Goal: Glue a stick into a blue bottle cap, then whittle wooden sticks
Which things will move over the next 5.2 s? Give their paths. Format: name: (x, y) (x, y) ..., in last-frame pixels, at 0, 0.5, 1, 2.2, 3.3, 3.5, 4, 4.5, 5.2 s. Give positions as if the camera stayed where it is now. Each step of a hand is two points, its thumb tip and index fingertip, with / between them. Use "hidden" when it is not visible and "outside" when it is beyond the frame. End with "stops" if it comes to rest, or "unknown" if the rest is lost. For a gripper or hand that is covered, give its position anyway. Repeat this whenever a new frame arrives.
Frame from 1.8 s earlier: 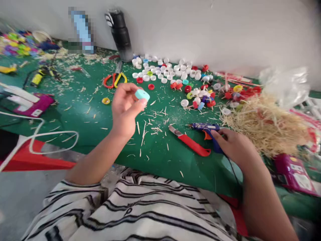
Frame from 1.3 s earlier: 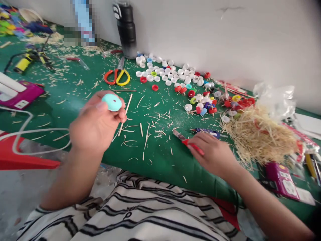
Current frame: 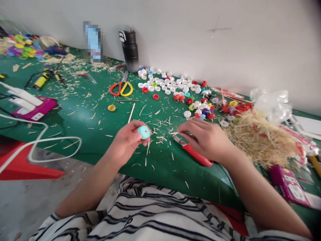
light blue bottle cap: (144, 132) (189, 142) (190, 140) (188, 142) (186, 145) (185, 145) (185, 145) (185, 147) (183, 148)
short wooden stick: (175, 133) (201, 142) (200, 142) (189, 142) (189, 145) (188, 145) (188, 145) (187, 146) (186, 147)
left hand: (142, 133)/(145, 129) (190, 154)/(188, 137) (190, 153)/(191, 136) (188, 154)/(185, 139) (187, 148)/(184, 149) (184, 148)/(182, 151) (183, 148)/(182, 151) (183, 153)/(184, 153) (181, 153)/(181, 156)
right hand: (184, 134)/(179, 134) (211, 147)/(205, 145) (207, 145)/(202, 144) (197, 146)/(197, 148) (187, 151)/(188, 141) (187, 151)/(187, 142) (187, 152)/(186, 143) (187, 153)/(186, 145) (186, 154)/(183, 146)

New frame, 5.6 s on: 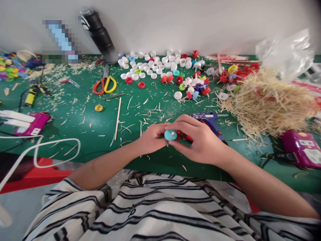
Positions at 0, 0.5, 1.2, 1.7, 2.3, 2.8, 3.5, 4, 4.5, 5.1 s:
dark blue hot glue gun: (209, 118) (209, 118) (209, 118) (209, 118) (209, 118) (209, 118) (210, 114) (213, 122) (214, 130) (211, 131)
left hand: (170, 141)/(176, 141) (175, 143)/(179, 142) (176, 144)/(180, 142) (176, 142)/(178, 140) (180, 143)/(178, 143) (180, 143)/(182, 143) (180, 142)/(181, 142) (177, 141)/(180, 141) stops
right hand: (174, 140)/(167, 133) (175, 142)/(163, 136) (177, 142)/(161, 134) (175, 143)/(162, 134) (185, 139)/(171, 119) (208, 130)/(220, 129) (207, 125)/(211, 125) (209, 136)/(208, 138) (207, 142)/(206, 142) (204, 144)/(204, 139)

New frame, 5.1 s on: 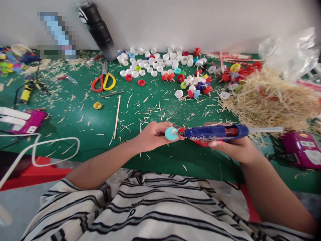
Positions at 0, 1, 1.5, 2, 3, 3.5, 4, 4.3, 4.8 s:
right hand: (206, 144)/(206, 139) (205, 144)/(205, 136) (206, 145)/(205, 138) (207, 146)/(207, 141) (208, 146)/(206, 136) (208, 146)/(204, 139) (207, 145)/(205, 140) (207, 145)/(208, 143) (209, 143)/(211, 147)

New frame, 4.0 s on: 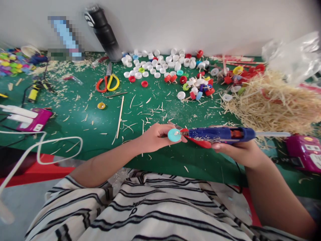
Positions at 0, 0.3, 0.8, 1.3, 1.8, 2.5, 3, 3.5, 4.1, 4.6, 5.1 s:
left hand: (180, 141)/(183, 142) (180, 141)/(183, 142) (179, 140)/(182, 143) (178, 139)/(178, 146) (179, 137)/(184, 144) (180, 138)/(189, 144) (181, 138)/(191, 146) (181, 138)/(190, 145) (180, 139)/(189, 148) stops
right hand: (210, 146)/(207, 141) (209, 146)/(210, 144) (211, 144)/(213, 149) (211, 144)/(213, 147) (210, 144)/(208, 145) (210, 145)/(208, 143) (210, 144)/(211, 146) (217, 144)/(213, 132) (212, 146)/(213, 143) (212, 147)/(211, 144) (212, 149)/(211, 145)

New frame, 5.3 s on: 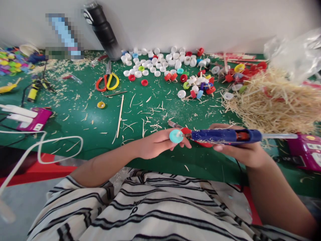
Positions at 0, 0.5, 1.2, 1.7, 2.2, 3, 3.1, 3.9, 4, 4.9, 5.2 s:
light blue bottle cap: (176, 137) (175, 135) (176, 139) (177, 141) (178, 141) (179, 139) (179, 139) (171, 128) (168, 124) (177, 143) (177, 144)
short wooden stick: (178, 135) (177, 133) (178, 137) (179, 139) (180, 139) (181, 139) (181, 139) (172, 126) (169, 122) (178, 143) (178, 145)
dark blue hot glue gun: (226, 137) (226, 136) (226, 137) (225, 137) (227, 136) (233, 138) (235, 139) (223, 138) (210, 136) (196, 138) (196, 138)
left hand: (179, 141)/(188, 147) (181, 141)/(191, 149) (180, 144)/(190, 151) (181, 145)/(190, 154) (181, 145)/(188, 150) (179, 142)/(182, 146) (179, 142)/(183, 146) (175, 131)/(181, 135) (173, 127)/(179, 131) (179, 144)/(198, 138) (178, 145)/(192, 143)
right hand: (211, 148)/(212, 143) (212, 147)/(212, 143) (211, 147)/(210, 138) (212, 148)/(210, 137) (212, 147)/(212, 139) (218, 146)/(219, 147) (218, 147)/(219, 148) (210, 144)/(210, 140) (207, 141)/(206, 133) (201, 136)/(195, 132) (202, 137)/(196, 132)

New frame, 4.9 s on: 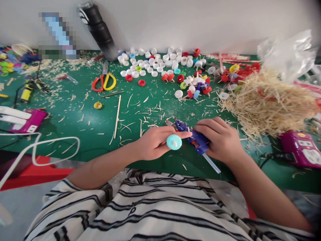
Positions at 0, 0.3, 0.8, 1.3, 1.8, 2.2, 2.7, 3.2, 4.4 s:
light blue bottle cap: (174, 142) (174, 143) (172, 139) (173, 139) (172, 139) (173, 139) (172, 139) (162, 133) (172, 142)
short wooden stick: (175, 143) (175, 144) (174, 139) (174, 139) (174, 139) (174, 139) (173, 138) (162, 132) (173, 142)
dark blue hot glue gun: (193, 137) (193, 137) (206, 128) (217, 122) (222, 123) (224, 124) (220, 127) (202, 138) (191, 143)
left hand: (176, 144)/(195, 137) (176, 144)/(189, 142) (176, 142)/(187, 143) (177, 142)/(188, 144) (176, 142)/(186, 144) (177, 142)/(186, 143) (175, 142)/(185, 143) (170, 137)/(183, 136) (173, 142)/(186, 140)
right hand: (198, 136)/(192, 131) (199, 136)/(193, 132) (199, 133)/(201, 129) (210, 128)/(205, 127) (203, 131)/(206, 129) (205, 131)/(208, 133) (201, 134)/(202, 127) (199, 137)/(195, 133) (192, 139)/(188, 134)

